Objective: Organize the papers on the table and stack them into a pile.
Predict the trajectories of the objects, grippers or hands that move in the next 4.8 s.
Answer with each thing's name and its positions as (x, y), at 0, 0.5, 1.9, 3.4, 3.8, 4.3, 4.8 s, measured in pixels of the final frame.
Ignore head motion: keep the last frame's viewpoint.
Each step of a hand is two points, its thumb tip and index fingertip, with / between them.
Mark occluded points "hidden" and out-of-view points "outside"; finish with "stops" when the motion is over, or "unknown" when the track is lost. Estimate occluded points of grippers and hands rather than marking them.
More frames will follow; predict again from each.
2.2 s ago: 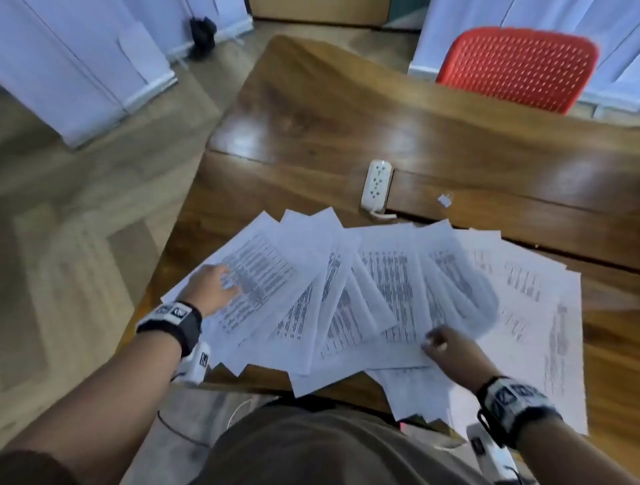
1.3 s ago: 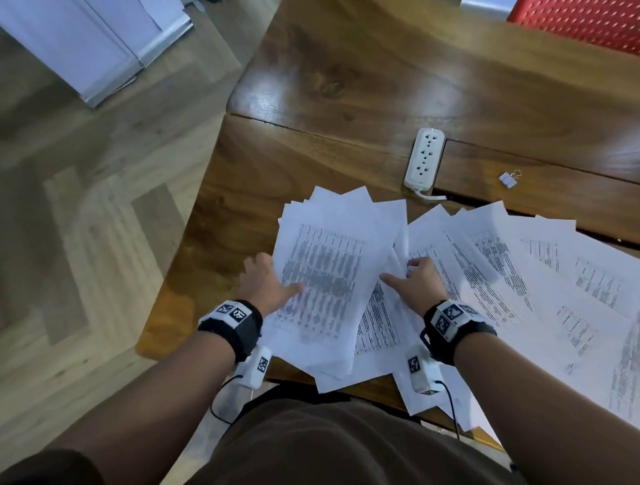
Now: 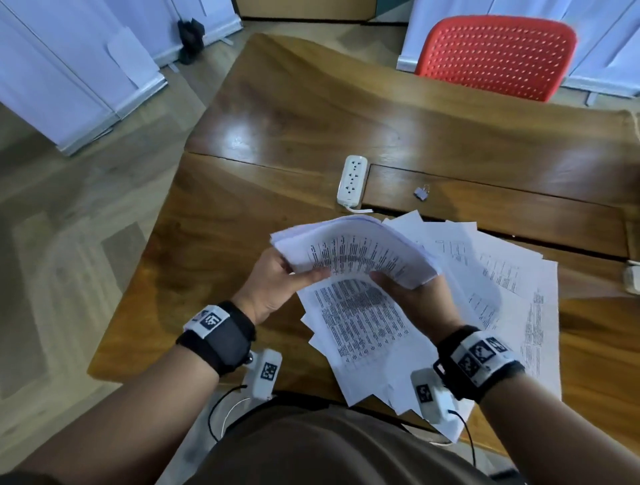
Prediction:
stack of printed papers: (354, 262) (382, 276) (238, 257) (313, 270) (283, 279) (272, 280) (270, 278)
small batch of printed sheets: (365, 325) (365, 325) (358, 306) (448, 282) (415, 337) (416, 339) (412, 353)
left hand: (327, 273)/(326, 247) (352, 272)/(343, 247) (220, 259)/(223, 247) (291, 262)/(289, 256) (265, 272)/(260, 263) (250, 273)/(245, 268) (250, 272)/(244, 266)
right hand: (373, 275)/(382, 266) (410, 277)/(415, 270) (376, 299)/(409, 263) (493, 291)/(491, 278) (450, 316)/(456, 310) (439, 310)/(456, 290) (456, 340)/(461, 338)

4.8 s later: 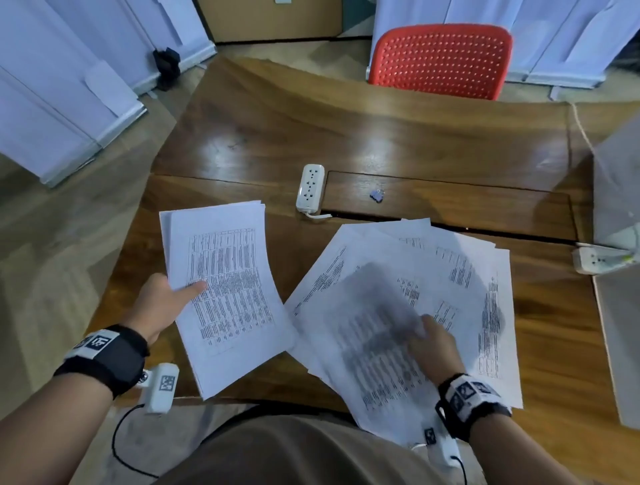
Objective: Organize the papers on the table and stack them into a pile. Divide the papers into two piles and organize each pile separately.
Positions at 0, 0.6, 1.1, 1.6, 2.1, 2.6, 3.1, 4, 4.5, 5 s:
stack of printed papers: (226, 288) (225, 278) (231, 265) (329, 274) (357, 254) (361, 251) (362, 231) (341, 230) (236, 227) (197, 225)
small batch of printed sheets: (372, 350) (369, 297) (395, 278) hidden hidden hidden hidden hidden hidden hidden
left hand: (205, 284)/(200, 279) (205, 273)/(203, 268) (212, 257)/(211, 249) (301, 255)/(297, 273) (329, 270)/(325, 240) (332, 268)/(332, 239) (339, 252)/(332, 230) (313, 231)/(313, 205) (219, 218)/(220, 213) (124, 225)/(133, 212)
right hand: (411, 333)/(415, 331) (400, 317)/(416, 305) (424, 280)/(418, 268) (378, 272)/(370, 266) (379, 272)/(385, 258) (382, 264)/(391, 259) (385, 248)/(394, 267) (374, 242)/(378, 252) (277, 215)/(279, 205) (264, 226)/(262, 218)

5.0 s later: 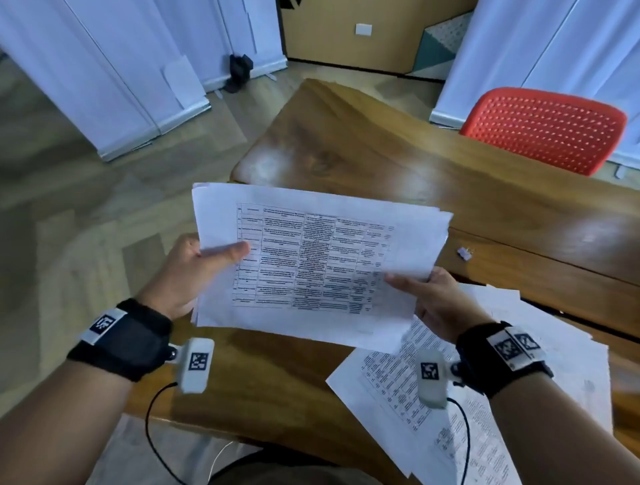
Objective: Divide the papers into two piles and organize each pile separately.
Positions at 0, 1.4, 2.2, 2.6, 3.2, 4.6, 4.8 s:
stack of printed papers: (316, 263) (329, 269) (347, 252) (343, 257) (409, 269) (429, 303) (432, 307)
pile of printed sheets: (460, 390) (460, 390) (460, 390) (460, 390) (460, 390) (503, 420) (505, 423)
left hand: (246, 249)/(252, 235) (276, 267)/(273, 259) (322, 270)/(323, 236) (322, 267)/(317, 247) (369, 281)/(361, 278) (412, 296)/(404, 287) (414, 300)/(406, 296)
right hand: (389, 280)/(380, 268) (387, 259)/(408, 238) (375, 253)/(374, 260) (370, 262)/(370, 268) (426, 287)/(425, 284) (518, 451)/(573, 484) (515, 440)/(561, 457)

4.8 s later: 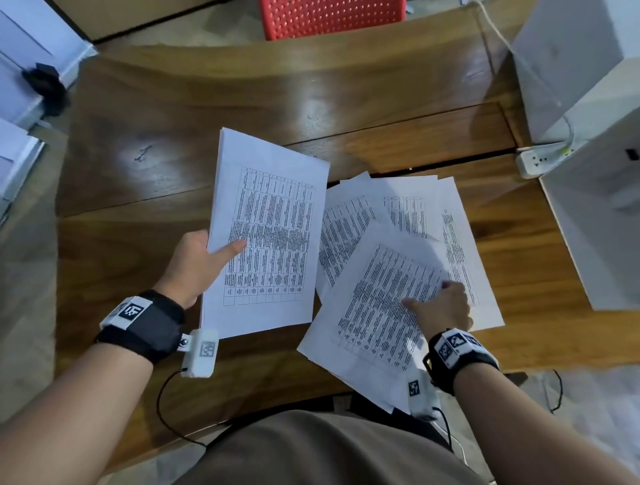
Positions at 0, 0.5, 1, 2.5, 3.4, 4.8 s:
stack of printed papers: (268, 236) (251, 243) (233, 257) (246, 251) (269, 243) (260, 256)
pile of printed sheets: (395, 290) (395, 282) (380, 277) (370, 259) (397, 268) (422, 287)
left hand: (244, 241)/(239, 241) (228, 251)/(223, 248) (208, 266)/(206, 261) (221, 259)/(217, 255) (244, 249)/(240, 246) (235, 263)/(233, 259)
right hand: (401, 300)/(441, 290) (420, 280)/(431, 278) (382, 258)/(393, 234) (360, 238)/(380, 213) (416, 244)/(422, 237) (439, 266)/(445, 254)

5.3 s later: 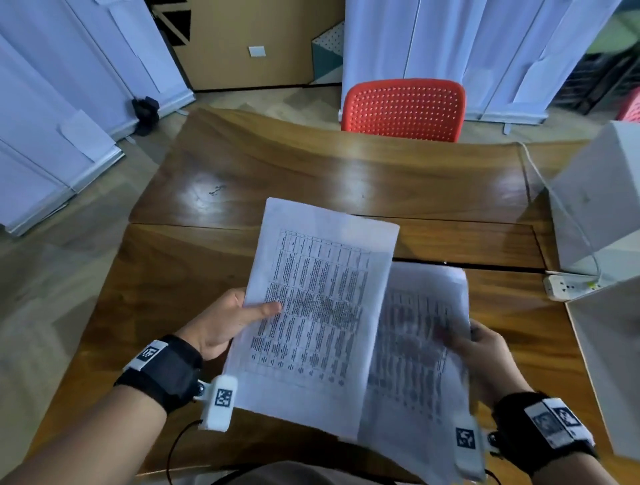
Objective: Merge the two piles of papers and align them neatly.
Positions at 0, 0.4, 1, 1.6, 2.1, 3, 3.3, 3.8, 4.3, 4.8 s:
stack of printed papers: (315, 312) (330, 322) (358, 304) (366, 253) (353, 283) (356, 276) (357, 266) (358, 273) (349, 276) (358, 269)
pile of printed sheets: (415, 360) (402, 368) hidden hidden hidden hidden hidden hidden hidden hidden
left hand: (278, 308)/(284, 302) (293, 310)/(286, 284) (309, 304)/(319, 271) (314, 275)/(323, 247) (329, 290)/(324, 272) (327, 287)/(322, 250) (324, 280)/(323, 256) (330, 279)/(330, 252) (333, 282)/(339, 244) (288, 267)/(296, 241)
right hand: (437, 331)/(438, 326) (404, 292)/(379, 291) (405, 303)/(389, 291) (402, 280)/(404, 263) (374, 290)/(379, 275) (376, 288)/(382, 269) (388, 282)/(395, 298) (379, 288)/(387, 287) (379, 285)/(383, 297) (435, 284)/(422, 269)

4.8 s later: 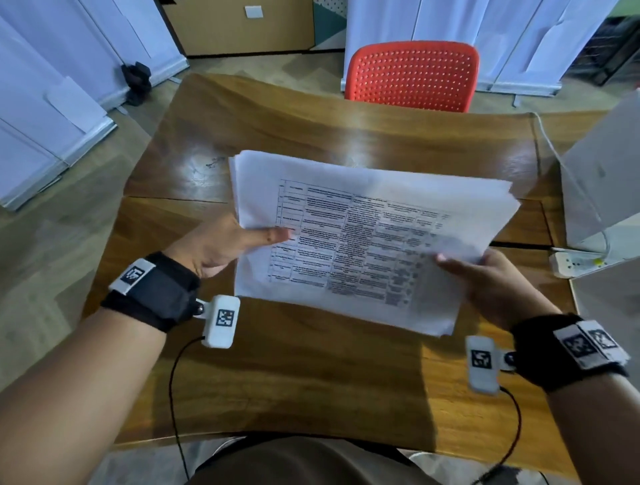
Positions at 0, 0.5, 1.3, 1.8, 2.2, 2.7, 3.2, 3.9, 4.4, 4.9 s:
stack of printed papers: (362, 243) (346, 261) (364, 259) (361, 263) (361, 257) (362, 266) (357, 240) (361, 235) (355, 243) (357, 241)
left hand: (289, 240)/(298, 213) (302, 278)/(293, 250) (377, 302)/(364, 224) (341, 253)/(352, 238) (286, 219)/(291, 211) (350, 222)/(361, 211) (306, 236)/(305, 216) (334, 230)/(332, 215) (288, 196)/(305, 209) (323, 205)/(318, 194)
right hand: (442, 258)/(429, 243) (397, 278)/(405, 274) (406, 282)/(410, 281) (407, 280)/(407, 279) (419, 285)/(420, 277) (359, 242)/(362, 230) (389, 236)/(387, 219) (386, 233)/(387, 243) (378, 250)/(381, 238) (386, 241)/(386, 250)

